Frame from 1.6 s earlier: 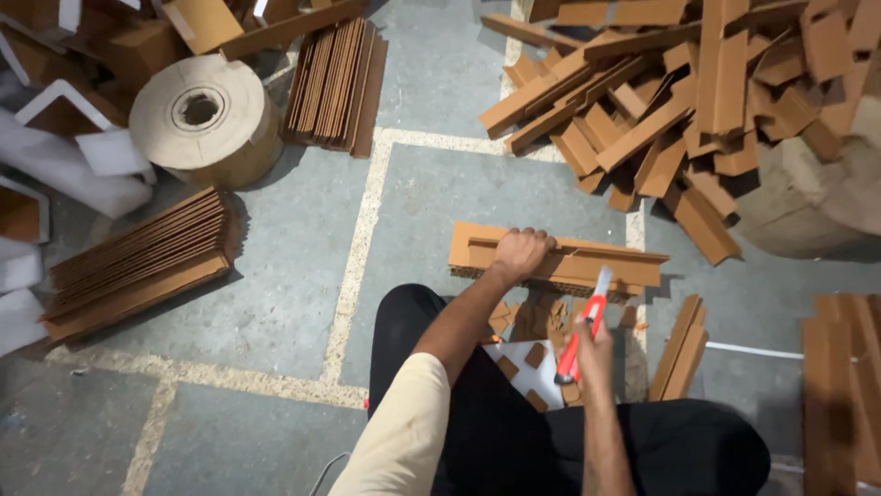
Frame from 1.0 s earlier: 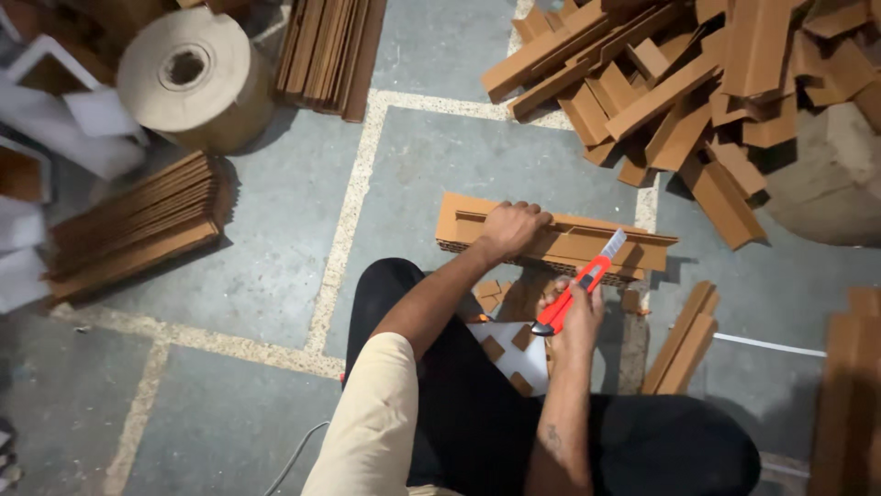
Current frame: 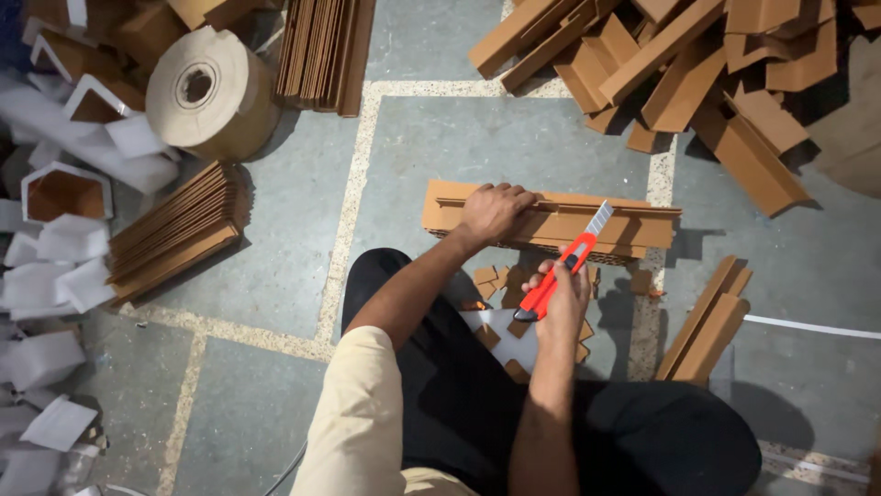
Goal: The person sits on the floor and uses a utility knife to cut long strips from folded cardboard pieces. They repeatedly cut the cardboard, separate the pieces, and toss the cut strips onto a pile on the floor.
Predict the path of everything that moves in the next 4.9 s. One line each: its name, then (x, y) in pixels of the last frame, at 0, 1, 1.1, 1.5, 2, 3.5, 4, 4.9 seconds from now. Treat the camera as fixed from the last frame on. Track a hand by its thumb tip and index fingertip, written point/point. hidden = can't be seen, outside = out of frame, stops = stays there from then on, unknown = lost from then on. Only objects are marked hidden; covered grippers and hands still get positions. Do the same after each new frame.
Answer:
red utility knife: (564, 263) (559, 234) (560, 234) (565, 232) (563, 233) (585, 299) stops
folded cardboard strip: (562, 212) (567, 202) (566, 204) (570, 208) (567, 226) (644, 212) (608, 278) (616, 120)
left hand: (529, 211)/(534, 198) (532, 195)/(537, 183) (533, 194)/(536, 185) (534, 200)/(542, 193) (531, 224)/(539, 214) (523, 284)/(525, 235) (543, 302)/(534, 300) (583, 102)/(586, 106)
right hand: (559, 262)/(562, 249) (537, 252)/(556, 239) (539, 250)/(558, 238) (537, 246)/(556, 246) (546, 238)/(562, 237) (588, 249)/(582, 256) (569, 309)/(565, 306) (666, 334)/(699, 302)

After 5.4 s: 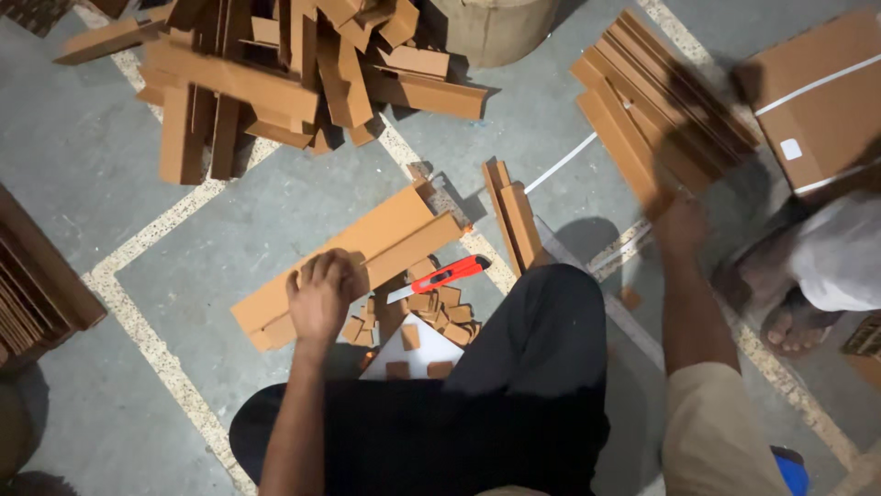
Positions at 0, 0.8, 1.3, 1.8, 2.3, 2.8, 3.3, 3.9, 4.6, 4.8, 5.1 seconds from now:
red utility knife: (440, 278) (440, 278) (440, 278) (440, 278) (440, 278) (440, 278) (440, 278) (440, 278) (419, 282) (417, 290) (368, 272)
notched cardboard template strip: (369, 276) (370, 277) (376, 260) (372, 273) (399, 276) (353, 265) (356, 253) (354, 251) (349, 247) (358, 237) (361, 237)
folded cardboard strip: hidden hidden (588, 180) (556, 178) (424, 170) (316, 273) (328, 266) (326, 262) (322, 262) (335, 250) (344, 241)
bundle of nested cardboard strips: (663, 110) (688, 109) (523, 200) stops
left hand: (348, 280)/(342, 265) (339, 281)/(338, 269) (342, 276)/(338, 260) (337, 296)/(337, 283) (357, 309)/(358, 296) (296, 290)/(290, 277) (285, 299)/(274, 280) (233, 330)/(227, 331) (286, 297)/(269, 268) (313, 268)/(316, 253) (316, 254)/(320, 250)
right hand: (652, 205)/(670, 196) (734, 130)/(752, 130) (644, 226)/(648, 208) (594, 212)/(601, 203) (509, 180)/(505, 169) (371, 243)/(372, 235) (404, 228)/(403, 208) (415, 217)/(419, 215) (438, 280)/(437, 273) (438, 299)/(437, 285) (376, 293)/(384, 266)

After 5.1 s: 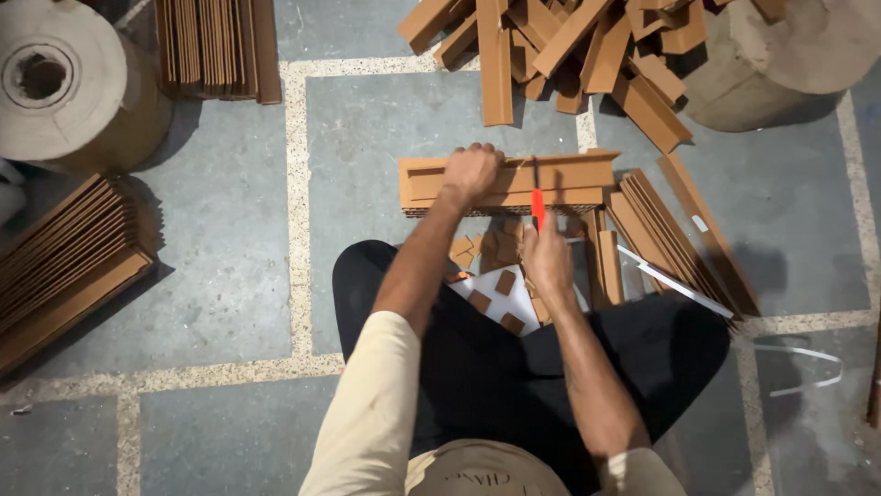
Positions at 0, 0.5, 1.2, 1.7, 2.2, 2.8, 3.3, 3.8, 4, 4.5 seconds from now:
red utility knife: (537, 204) (513, 195) (505, 170) (531, 199) (531, 191) (528, 188) (549, 220) (571, 254) stops
folded cardboard strip: (518, 169) (519, 162) (518, 154) (523, 164) (520, 156) (520, 157) (519, 161) (534, 63) (590, 122) (582, 182)
left hand: (489, 163)/(492, 163) (490, 169)/(494, 163) (494, 167)/(496, 159) (500, 164)/(504, 158) (505, 172)/(512, 159) (505, 165)/(512, 157) (486, 188)/(497, 157) (503, 174)/(506, 149) (534, 180)/(531, 173) (537, 207)/(537, 200)
right hand: (527, 225)/(546, 209) (507, 215)/(520, 208) (503, 185)/(516, 181) (525, 219)/(540, 215) (522, 210)/(539, 207) (523, 206)/(537, 206) (527, 194)/(528, 179) (572, 108)/(574, 100) (550, 174)/(554, 179) (545, 217)/(548, 236)

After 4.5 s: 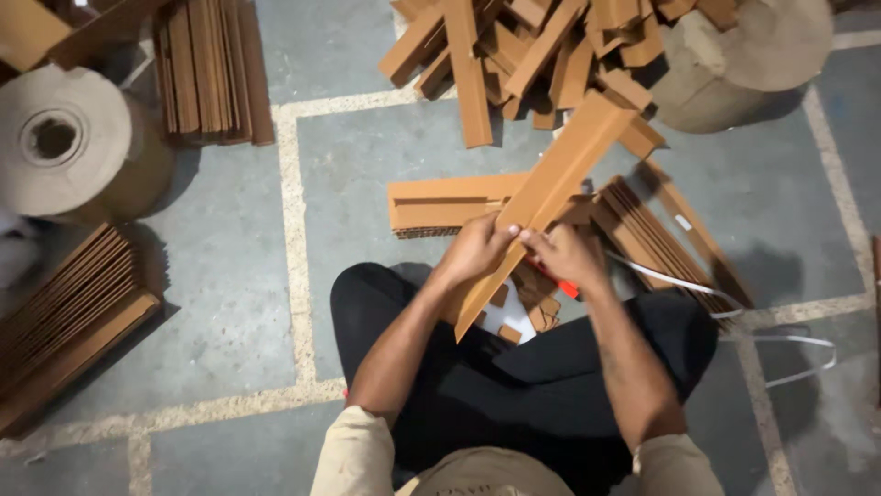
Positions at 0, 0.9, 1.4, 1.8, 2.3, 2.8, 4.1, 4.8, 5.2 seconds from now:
red utility knife: (566, 287) (566, 287) (566, 287) (566, 287) (566, 287) (566, 287) hidden (508, 255) (489, 218)
notched cardboard template strip: (479, 208) (496, 207) (495, 218) (487, 220) (494, 257) (473, 206) (472, 189) (478, 206) (483, 200)
folded cardboard strip: (542, 207) (631, 105) (689, 37) stops
folded cardboard strip with white label: (691, 231) (691, 231) (687, 236) (707, 229) (500, 190) (473, 191) (472, 175) (479, 191) (498, 187)
left hand: (512, 231)/(513, 224) (490, 214)/(483, 184) (431, 228)/(428, 213) (449, 213)/(460, 201) (458, 250)/(463, 241) (431, 195)/(435, 181) (352, 201)/(342, 184) (455, 192)/(461, 190) (463, 192)/(467, 189)
right hand: (523, 239)/(529, 257) (612, 153)/(626, 138) (727, 252)/(732, 243) (750, 249)/(748, 262) (534, 176)/(516, 170) (543, 199)/(554, 165) (529, 236)/(528, 236) (507, 275)/(514, 259) (488, 240)/(498, 229)

